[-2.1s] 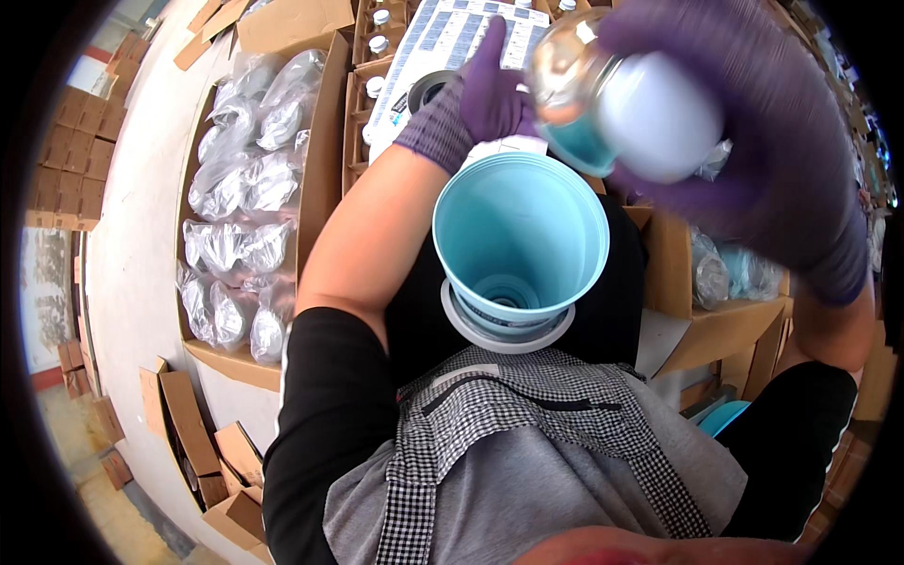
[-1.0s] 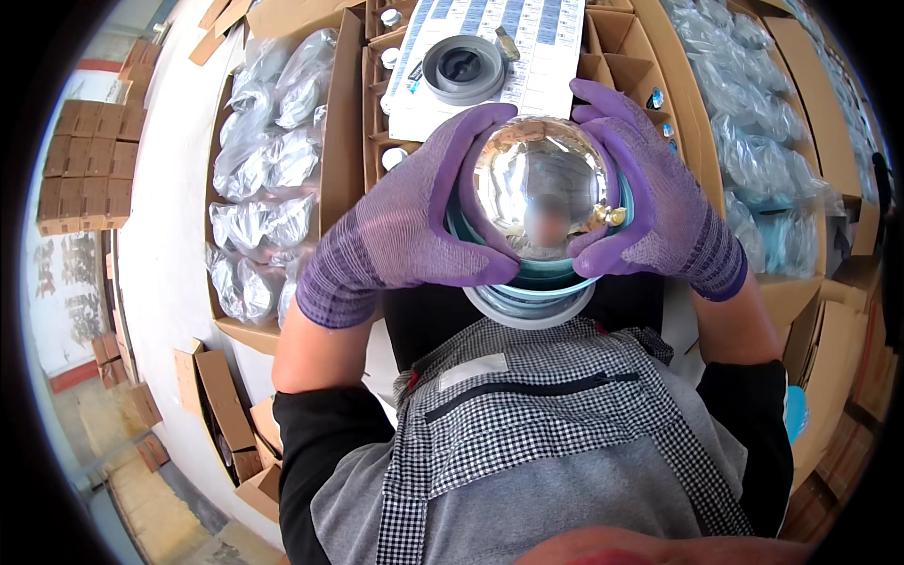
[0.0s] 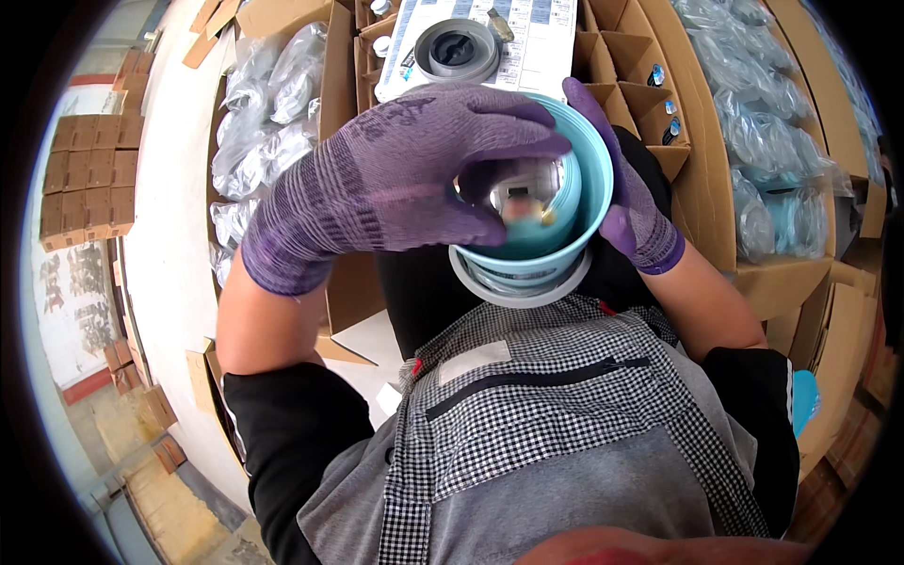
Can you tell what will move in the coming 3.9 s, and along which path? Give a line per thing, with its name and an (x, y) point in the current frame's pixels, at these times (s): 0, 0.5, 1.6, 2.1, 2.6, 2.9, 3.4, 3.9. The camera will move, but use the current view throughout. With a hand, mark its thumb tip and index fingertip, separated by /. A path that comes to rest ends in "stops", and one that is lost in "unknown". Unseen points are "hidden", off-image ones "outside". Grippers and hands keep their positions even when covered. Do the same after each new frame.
light blue thermos jug shell: (525, 233) (508, 190) (513, 200) (516, 234) (494, 206) (522, 183) (503, 187) (511, 173)
silver glass vacuum liner: (514, 195) (490, 94) (514, 165) hidden hidden hidden hidden hidden
grey round base cap with black plug: (456, 52) (456, 52) outside (499, 111) (495, 98) (553, 62) (476, 82) (520, 60)
black and silver brand sticker: hidden (498, 227) hidden (531, 255) (536, 216) (573, 182) (526, 193) (525, 183)
left hand: (502, 238)/(560, 136) (489, 212)/(456, 53) (397, 2)/outside (420, 262)/(494, 98) (425, 112)/(477, 72) (505, 69)/(504, 29) (424, 49)/(424, 23) (456, 35)/(470, 19)
right hand: (615, 227)/(555, 86) (602, 119)/(523, 70) outside outside/(494, 15) (559, 35)/(515, 38) (621, 15)/(547, 15) outside/(489, 1) (563, 31)/(515, 22)

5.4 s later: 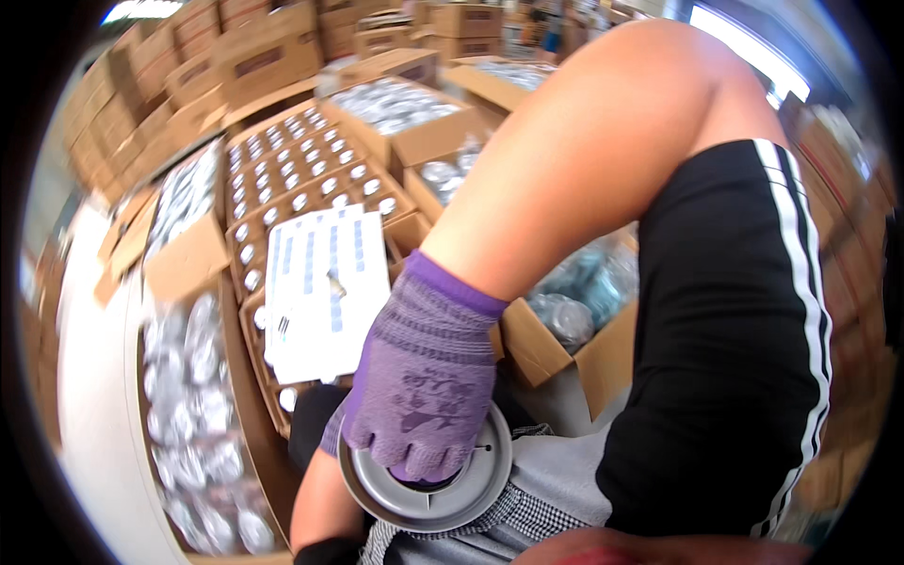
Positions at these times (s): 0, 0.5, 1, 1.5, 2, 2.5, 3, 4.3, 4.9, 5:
light blue thermos jug shell: hidden hidden hidden (375, 380) (374, 381) (375, 378) (378, 380) (377, 405) (367, 400) (369, 398)
grey round base cap with black plug: (427, 473) (400, 439) (376, 405) (330, 302) (333, 301) (332, 298) (333, 299) hidden (331, 320) (336, 316)
small metal scraper blade: (336, 282) (336, 282) (336, 282) (348, 306) (370, 344) (372, 349) hidden (378, 271) (363, 347) (358, 350)
black and silver brand sticker: hidden hidden hidden (340, 365) (342, 366) (341, 362) (454, 279) hidden hidden hidden
left hand: (341, 370)/(340, 348) (368, 346)/(365, 325) (320, 369)/(316, 341) (326, 317)/(319, 300) (330, 310)/(319, 302) (328, 312)/(319, 299) (304, 314)/(315, 303) (337, 323)/(307, 321) (329, 321)/(309, 327) (319, 325)/(302, 328)
right hand: (396, 418)/(372, 421) (433, 428)/(397, 428) (339, 276)/(354, 258) (376, 266)/(368, 266) (385, 345)/(395, 345) (354, 360)/(385, 357) (453, 253)/(459, 247) (373, 245)/(368, 254) (371, 351)/(376, 338) (370, 357)/(373, 339)

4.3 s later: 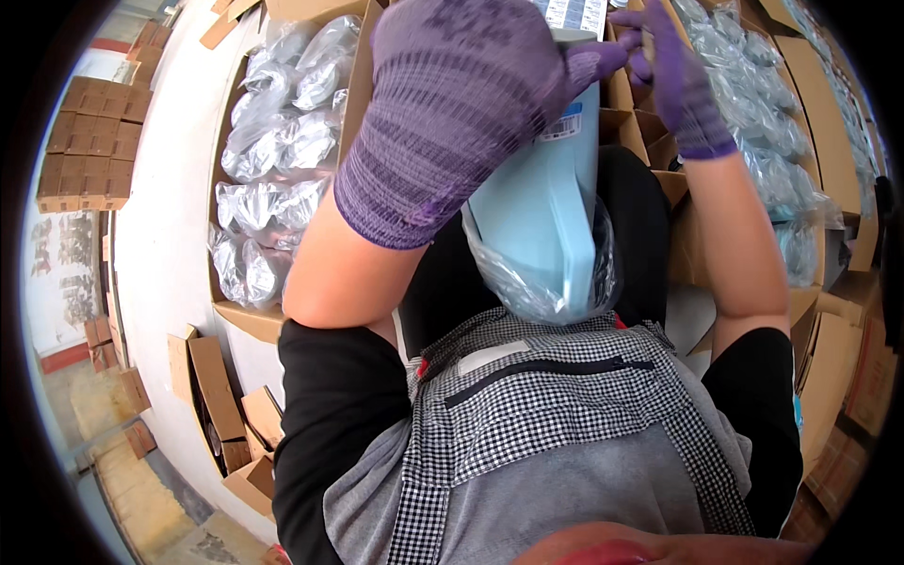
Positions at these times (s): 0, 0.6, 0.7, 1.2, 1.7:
light blue thermos jug shell: (537, 198) (533, 175) (535, 175) (526, 177) (523, 177)
small metal scraper blade: (643, 49) (615, 132) (614, 134) (629, 132) (646, 130)
blue and white barcode sticker: (561, 123) (578, 133) (583, 136) (576, 134) (570, 129)
left hand: (582, 74)/(523, 50) (591, 63)/(536, 56) (565, 61)/(519, 54) (564, 55)/(517, 55) (576, 77)/(526, 55)
right hand: (642, 20)/(622, 25) (605, 139)/(612, 126) (606, 148)/(616, 126) (580, 159)/(608, 159) (604, 143)/(621, 119)

